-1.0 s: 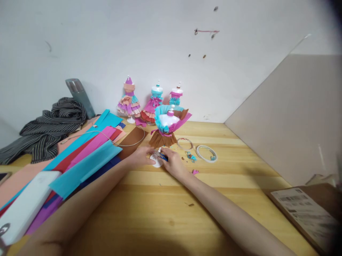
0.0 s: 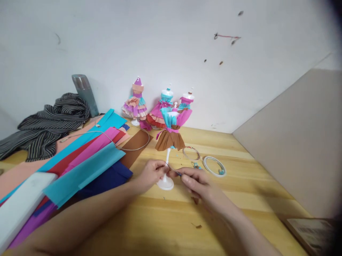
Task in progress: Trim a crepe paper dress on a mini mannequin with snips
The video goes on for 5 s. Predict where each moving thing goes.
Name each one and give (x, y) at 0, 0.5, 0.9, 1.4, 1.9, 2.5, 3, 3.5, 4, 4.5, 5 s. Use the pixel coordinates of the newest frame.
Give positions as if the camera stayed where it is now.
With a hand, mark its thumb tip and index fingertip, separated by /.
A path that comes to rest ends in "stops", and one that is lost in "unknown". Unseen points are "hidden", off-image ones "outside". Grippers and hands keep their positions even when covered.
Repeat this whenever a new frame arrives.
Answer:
mini mannequin in brown, pink and turquoise paper dress: (171, 137) (176, 151) (182, 154) (185, 155) (187, 157) (186, 157) (186, 157) (187, 157) (181, 154) (174, 149) (174, 146)
blue thread snips: (179, 174) (183, 171) (184, 172) (187, 174) (187, 174) (186, 174) (186, 174) (187, 175) (192, 184) (198, 188) (189, 165)
left hand: (171, 168)/(170, 175) (179, 182)/(176, 195) (179, 186)/(176, 196) (180, 188)/(177, 199) (180, 192)/(178, 202) (180, 192)/(178, 201) (180, 192)/(178, 202) (180, 192)/(178, 201) (179, 189)/(178, 200) (175, 179)/(174, 189) (175, 176)/(173, 183)
right hand: (178, 176)/(172, 182) (183, 171)/(193, 188) (185, 172)/(193, 188) (191, 175)/(199, 193) (188, 175)/(201, 193) (187, 174)/(201, 192) (187, 175)/(201, 193) (187, 178)/(196, 195) (190, 188)/(189, 198) (198, 190)/(194, 196) (189, 167)/(181, 167)

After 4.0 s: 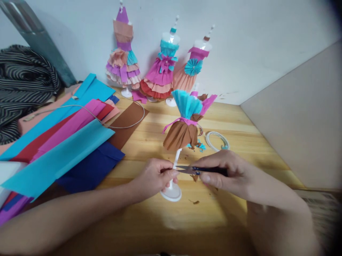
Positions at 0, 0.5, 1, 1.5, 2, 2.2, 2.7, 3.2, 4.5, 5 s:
mini mannequin in brown, pink and turquoise paper dress: (182, 132) (174, 125) (174, 122) (175, 122) (165, 124) (166, 125) (169, 127) stops
blue thread snips: (198, 171) (205, 175) (195, 146) (194, 154) (201, 145) (197, 145) (193, 144) (193, 144) (190, 152) (200, 148)
left hand: (179, 172)/(176, 183) (174, 161)/(172, 171) (173, 159)/(171, 165) (176, 159)/(173, 165) (183, 165)/(182, 173) (185, 167)/(183, 174) (185, 170)/(183, 178) (187, 170)/(184, 179) (185, 169)/(181, 177) (183, 168)/(179, 173)
right hand: (197, 179)/(192, 186) (207, 181)/(198, 182) (196, 150)/(183, 148) (193, 160)/(186, 158) (199, 149)/(197, 130) (195, 149)/(192, 131) (194, 149)/(191, 134) (193, 149)/(191, 135) (195, 155)/(187, 146) (203, 151)/(197, 137)

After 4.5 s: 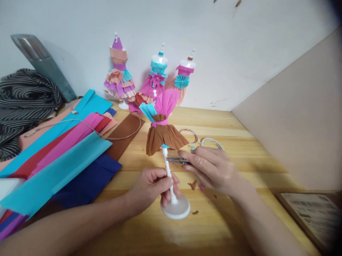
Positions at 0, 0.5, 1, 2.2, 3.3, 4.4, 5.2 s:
blue thread snips: (182, 161) (190, 156) (185, 156) stops
right hand: (187, 164)/(179, 155) (193, 159)/(186, 147) (188, 161)/(183, 148) (188, 160)/(184, 152) (188, 160)/(186, 155) stops

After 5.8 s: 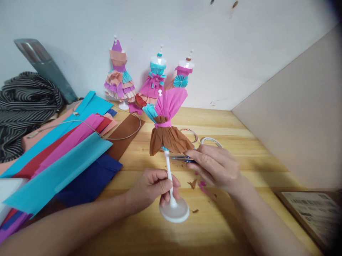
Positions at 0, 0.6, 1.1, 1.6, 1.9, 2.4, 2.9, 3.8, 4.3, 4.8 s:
mini mannequin in brown, pink and turquoise paper dress: (165, 138) (163, 136) (161, 136) (128, 82) (142, 84) (171, 117) (160, 111) (149, 112) (148, 117) (151, 122)
blue thread snips: (184, 159) (182, 172) (195, 165) (176, 166) (145, 188) (148, 193) stops
thin tape ring with brown and pink flecks: (187, 137) (187, 137) (187, 137) (187, 137) (187, 137) (187, 137) (187, 137) (187, 137) (188, 135) (185, 124)
left hand: (176, 180)/(177, 188) (176, 176)/(176, 184) (173, 172)/(171, 176) (148, 139)/(148, 142) (143, 147)/(145, 150) (155, 165)/(155, 173) (154, 156)/(151, 163) (148, 148)/(149, 153) (148, 149)/(148, 156) (147, 152)/(148, 160)
right hand: (188, 163)/(183, 155) (188, 174)/(181, 164) (197, 170)/(188, 158) (173, 173)/(167, 166) (148, 196)/(145, 191) (138, 167)/(133, 162) (173, 155)/(163, 146) (186, 165)/(172, 157) (188, 139)/(186, 142) (182, 127)/(185, 126)

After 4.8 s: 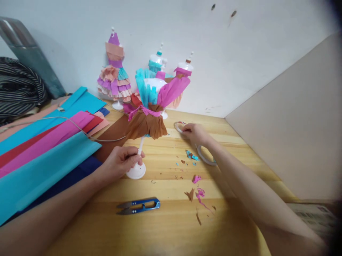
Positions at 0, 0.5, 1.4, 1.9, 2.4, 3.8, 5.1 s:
mini mannequin in brown, pink and turquoise paper dress: (147, 122) (138, 114) (137, 113) (137, 113) (137, 113) (140, 113) (140, 114)
thin tape ring with brown and pink flecks: (182, 128) (180, 126) (172, 146) stops
bunch of crepe paper scraps: (195, 178) (195, 178) (195, 178) (195, 178) (194, 182) (193, 189) (193, 189)
left hand: (141, 156)/(141, 166) (140, 149)/(141, 154) (140, 149)/(141, 153) (141, 149)/(141, 152) (141, 150)/(141, 151) (141, 150)/(142, 152) (141, 151)/(142, 154)
right hand: (179, 131)/(181, 130) (181, 130)/(180, 133) (180, 153)/(183, 159) (187, 150)/(183, 149) (192, 168)/(187, 171) (188, 140)/(186, 143) (191, 150)/(182, 151)

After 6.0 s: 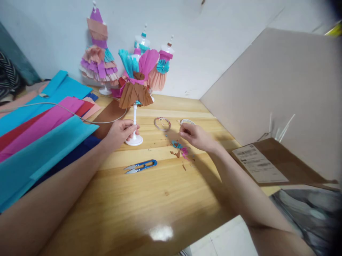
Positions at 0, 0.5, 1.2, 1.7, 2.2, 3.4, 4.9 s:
mini mannequin in brown, pink and turquoise paper dress: (136, 95) (137, 93) (134, 91) (137, 91) (145, 101) stops
bunch of crepe paper scraps: (181, 150) (181, 150) (181, 150) (181, 150) hidden hidden (169, 153)
left hand: (139, 128)/(138, 132) (139, 127)/(138, 132) (138, 124)/(139, 128) (142, 125)/(142, 128) (146, 133)/(146, 136) stops
right hand: (180, 134)/(184, 137) (153, 146)/(150, 147) (160, 149)/(146, 149) (186, 161)/(189, 141) (159, 149)/(162, 134) (172, 163)/(161, 148) (172, 160)/(171, 141)

